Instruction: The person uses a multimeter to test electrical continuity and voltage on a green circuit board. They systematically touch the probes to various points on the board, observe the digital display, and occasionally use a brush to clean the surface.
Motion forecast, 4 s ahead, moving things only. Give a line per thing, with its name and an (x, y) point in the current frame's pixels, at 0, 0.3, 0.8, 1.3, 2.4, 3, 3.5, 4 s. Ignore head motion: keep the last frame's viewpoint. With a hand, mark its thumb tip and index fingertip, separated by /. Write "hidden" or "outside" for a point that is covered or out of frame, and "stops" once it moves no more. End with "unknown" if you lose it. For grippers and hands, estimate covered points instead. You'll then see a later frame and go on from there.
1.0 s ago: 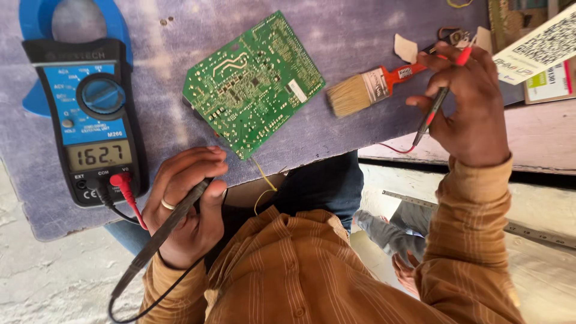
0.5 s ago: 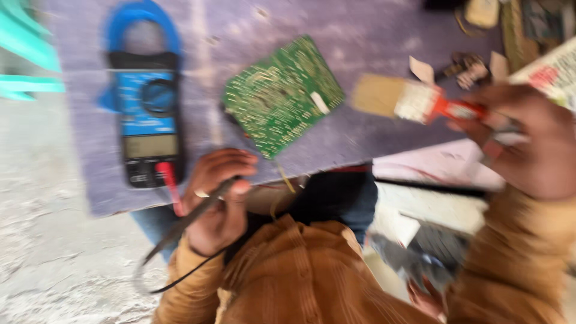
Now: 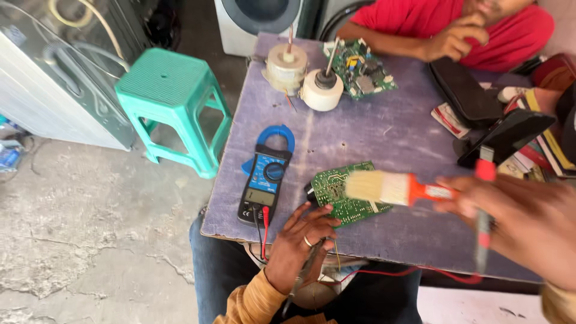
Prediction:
paintbrush with red-orange handle: (402, 189) (367, 190) (356, 187) (359, 211) (372, 190) (378, 196) (412, 165) (412, 169)
red multimeter probe: (484, 209) (412, 203) (404, 205) (410, 237) (397, 209) (421, 213) (468, 193) (438, 235)
black multimeter probe: (306, 268) (299, 272) (297, 280) (296, 281) (295, 281) (298, 287) (296, 287) (372, 301)
left hand: (331, 241)/(330, 234) (326, 242)/(325, 237) (326, 245)/(322, 241) (329, 246)/(322, 241) (323, 247)/(319, 243) (324, 248)/(320, 245) (326, 247)/(322, 244) (353, 273)/(374, 243)
right hand: (458, 211)/(468, 204) (427, 205)/(402, 190) (415, 205)/(405, 196) (429, 235)/(408, 218) (397, 197)/(387, 185) (408, 206)/(400, 202) (441, 183)/(463, 193) (444, 248)/(414, 228)

